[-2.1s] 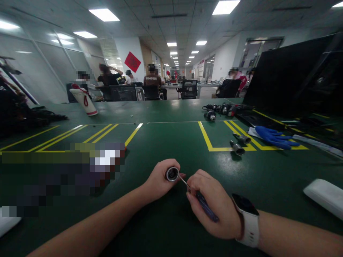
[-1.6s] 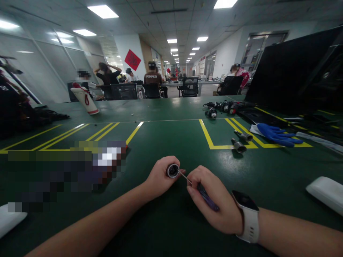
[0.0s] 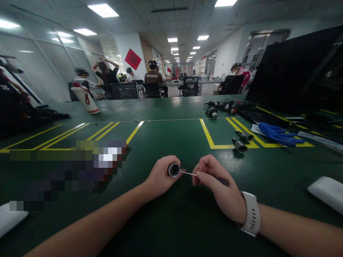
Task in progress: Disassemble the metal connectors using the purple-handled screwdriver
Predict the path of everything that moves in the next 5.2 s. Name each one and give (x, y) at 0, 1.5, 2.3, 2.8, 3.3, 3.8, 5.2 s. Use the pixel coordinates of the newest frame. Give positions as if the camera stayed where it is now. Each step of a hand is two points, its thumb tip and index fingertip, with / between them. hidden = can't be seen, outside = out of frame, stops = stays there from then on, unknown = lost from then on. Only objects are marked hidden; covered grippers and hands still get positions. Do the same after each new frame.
purple-handled screwdriver: (206, 178) (206, 176) (202, 190) (209, 161) (248, 128) (243, 132) (196, 165)
round metal connector: (174, 170) (172, 170) (186, 188) (197, 154) (240, 131) (237, 135) (242, 134)
round metal connector: (240, 146) (240, 146) (240, 146) (240, 146) (240, 146) (240, 146) (201, 174)
left hand: (183, 172)/(178, 173) (185, 172)/(178, 173) (193, 192)/(189, 187) (185, 174)/(183, 152) (186, 175)/(188, 159) (186, 176)/(189, 162) (204, 195)/(203, 156)
right hand: (197, 173)/(199, 173) (198, 171)/(198, 171) (186, 199)/(189, 191) (201, 162)/(200, 161) (239, 128)/(241, 126) (241, 135)/(240, 133) (195, 169)/(187, 165)

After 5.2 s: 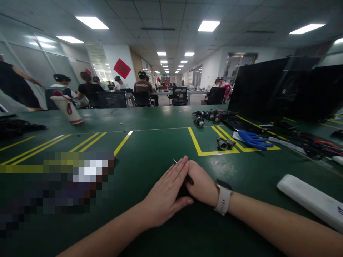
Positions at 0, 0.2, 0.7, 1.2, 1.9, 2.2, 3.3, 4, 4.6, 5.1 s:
purple-handled screwdriver: (185, 173) (189, 171) (187, 164) (193, 180) (185, 179) stops
round metal connector: (187, 181) (185, 187) (167, 175) (162, 175) stops
left hand: (192, 202)/(191, 165) (188, 204)/(189, 164) (173, 180)/(176, 167) (171, 177)/(167, 178) (170, 176)/(165, 179) (170, 177)/(167, 180) (172, 179)/(168, 181) stops
right hand: (184, 178)/(177, 174) (180, 174)/(178, 171) (187, 158)/(185, 164) (183, 175)/(181, 184) stops

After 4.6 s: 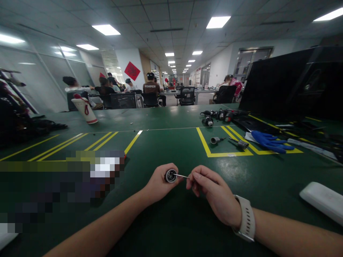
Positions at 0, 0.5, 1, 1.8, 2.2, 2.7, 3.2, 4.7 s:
purple-handled screwdriver: (195, 180) (195, 180) (195, 180) (202, 183) (205, 181) (204, 182) (201, 180) (201, 173)
round metal connector: (170, 176) (171, 177) (171, 177) (173, 179) (175, 181) (176, 182) (174, 180) (168, 171)
left hand: (183, 179)/(177, 180) (183, 179)/(178, 181) (182, 179)/(177, 181) (182, 182)/(179, 179) (182, 185)/(180, 181) (182, 185)/(181, 182) (182, 184)/(180, 182) (182, 176)/(177, 173)
right hand: (193, 174)/(191, 182) (193, 173)/(191, 182) (193, 173)/(191, 180) (194, 178)/(192, 189) (196, 175)/(197, 189) (195, 176)/(196, 190) (196, 173)/(196, 185) (198, 170)/(197, 177)

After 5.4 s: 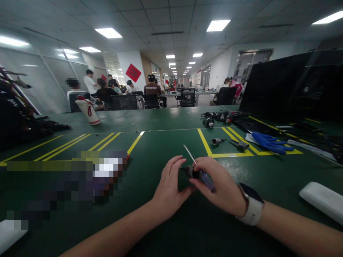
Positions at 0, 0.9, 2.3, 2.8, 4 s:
purple-handled screwdriver: (202, 173) (234, 143) (200, 221) (202, 221) (228, 144)
round metal connector: (190, 172) (229, 145) (232, 143) (232, 143) hidden
left hand: (188, 187)/(187, 163) (189, 184)/(189, 166) (201, 236)/(199, 241) (202, 236)/(198, 238) (194, 172)/(196, 170)
right hand: (195, 178)/(194, 173) (233, 148)/(230, 143) (196, 228)/(187, 229) (198, 229)/(192, 232) (229, 146)/(227, 142)

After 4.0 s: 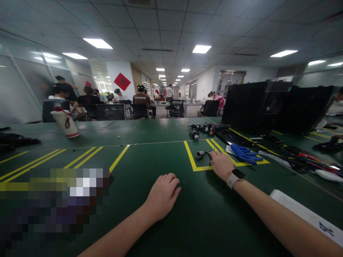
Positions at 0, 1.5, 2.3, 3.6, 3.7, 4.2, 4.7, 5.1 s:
purple-handled screwdriver: (211, 158) (193, 193) (211, 209) (216, 215) (218, 219) (218, 217) (208, 212) (202, 200)
round metal connector: hidden (171, 209) (180, 204) (177, 199) (177, 199) (180, 201) stops
left hand: (179, 190)/(181, 186) (190, 255)/(198, 226) (178, 217)/(186, 203) (174, 202)/(180, 192) (175, 208)/(183, 198) (176, 215)/(187, 207) (177, 204)/(181, 195) (177, 203)/(180, 193)
right hand: (212, 160)/(210, 156) (187, 194)/(187, 195) (201, 207)/(205, 218) (204, 215)/(203, 221) (205, 218)/(205, 225) (205, 218)/(205, 226) (200, 213)/(200, 221) (196, 195)/(197, 203)

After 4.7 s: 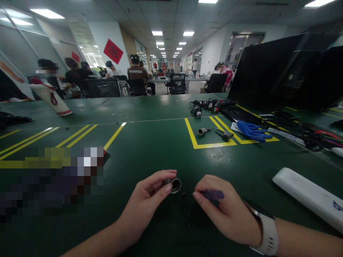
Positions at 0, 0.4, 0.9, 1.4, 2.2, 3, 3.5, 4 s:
purple-handled screwdriver: (208, 194) (201, 181) (210, 197) (205, 220) (207, 220) (206, 191) (213, 222) (197, 231)
round metal connector: (174, 185) (174, 185) (171, 186) (168, 189) (168, 189) (173, 194) (171, 192) (171, 196)
left hand: (172, 185)/(177, 176) (172, 184)/(176, 173) (174, 189)/(174, 179) (173, 190)/(170, 186) (172, 187)/(170, 185) (177, 195)/(177, 187) (176, 196)/(178, 178) (176, 193)/(179, 184)
right hand: (198, 195)/(198, 203) (194, 175)/(196, 183) (197, 196)/(191, 197) (193, 216)/(181, 217) (195, 216)/(188, 219) (193, 189)/(197, 202) (199, 217)/(189, 216) (191, 229)/(185, 234)

